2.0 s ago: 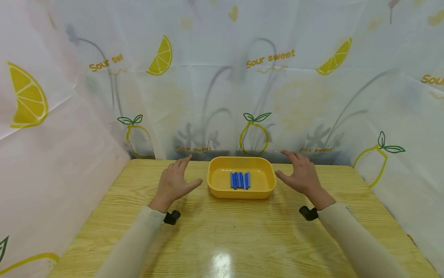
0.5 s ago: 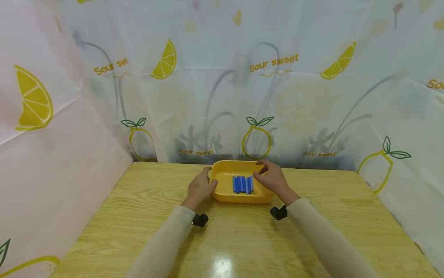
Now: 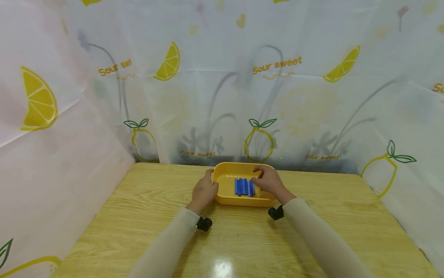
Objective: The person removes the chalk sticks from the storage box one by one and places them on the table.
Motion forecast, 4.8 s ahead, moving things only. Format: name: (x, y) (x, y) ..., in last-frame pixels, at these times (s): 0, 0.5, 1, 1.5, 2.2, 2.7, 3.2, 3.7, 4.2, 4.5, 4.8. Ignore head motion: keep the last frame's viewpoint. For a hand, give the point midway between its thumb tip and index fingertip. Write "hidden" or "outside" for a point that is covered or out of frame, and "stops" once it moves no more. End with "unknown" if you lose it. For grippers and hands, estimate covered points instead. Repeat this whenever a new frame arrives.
right hand: (249, 177) (250, 182) (249, 183) (249, 184) (250, 184) (249, 183) (249, 179) (250, 176) (248, 178) (248, 183) (246, 191)

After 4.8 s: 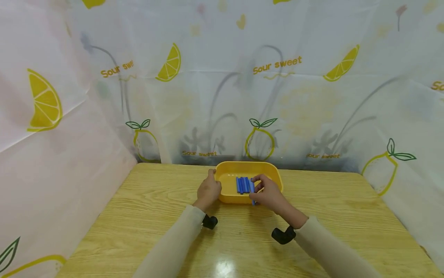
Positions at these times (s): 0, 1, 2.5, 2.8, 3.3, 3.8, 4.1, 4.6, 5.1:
light blue chalk stick: (253, 193) (242, 223) (238, 229) stops
right hand: (247, 190) (235, 219) (232, 227) (234, 225) (236, 216) (237, 202) (241, 190) (246, 178) (246, 176)

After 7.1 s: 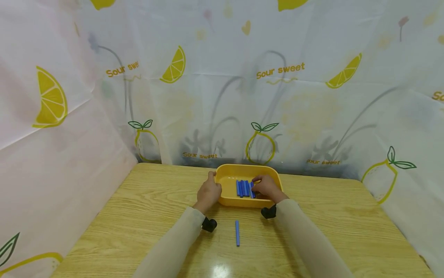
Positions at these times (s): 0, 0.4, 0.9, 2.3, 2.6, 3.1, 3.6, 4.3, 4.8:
dark blue chalk stick: (253, 190) (252, 190) (252, 190) (254, 185) (255, 182) (256, 180) (256, 182) (256, 197) (252, 213)
right hand: (248, 186) (248, 187) (247, 187) (248, 180) (249, 177) (251, 174) (251, 176) (250, 192) (246, 209)

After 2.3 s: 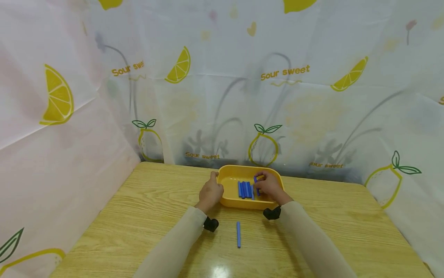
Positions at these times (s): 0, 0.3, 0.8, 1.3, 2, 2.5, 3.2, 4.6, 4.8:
dark blue chalk stick: (257, 186) (257, 184) (258, 182) (259, 184) (258, 199) (254, 215) (249, 231) (245, 236) (245, 236)
right hand: (250, 181) (251, 178) (253, 175) (253, 177) (252, 193) (248, 210) (242, 226) (241, 223) (241, 217)

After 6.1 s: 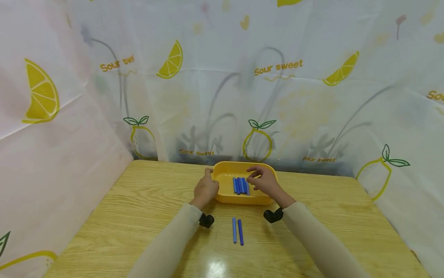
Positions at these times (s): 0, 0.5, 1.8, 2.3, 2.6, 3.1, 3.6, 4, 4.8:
right hand: (243, 176) (242, 177) (243, 185) (244, 187) (243, 187) (242, 186) (242, 185) (242, 182) (243, 177)

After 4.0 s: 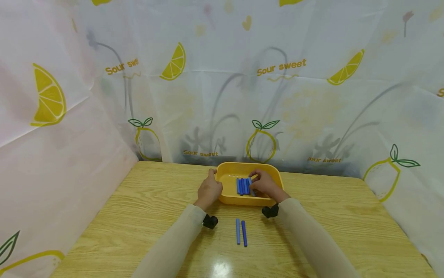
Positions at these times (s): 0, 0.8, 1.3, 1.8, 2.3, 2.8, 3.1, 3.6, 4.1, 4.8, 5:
light blue chalk stick: (251, 186) (252, 183) (252, 181) (255, 181) (260, 181) (264, 185) (263, 190) (260, 205) (256, 215) (253, 221) (253, 224)
right hand: (246, 183) (247, 178) (246, 177) (249, 175) (254, 175) (257, 179) (256, 184) (253, 199) (249, 208) (247, 215) (247, 219)

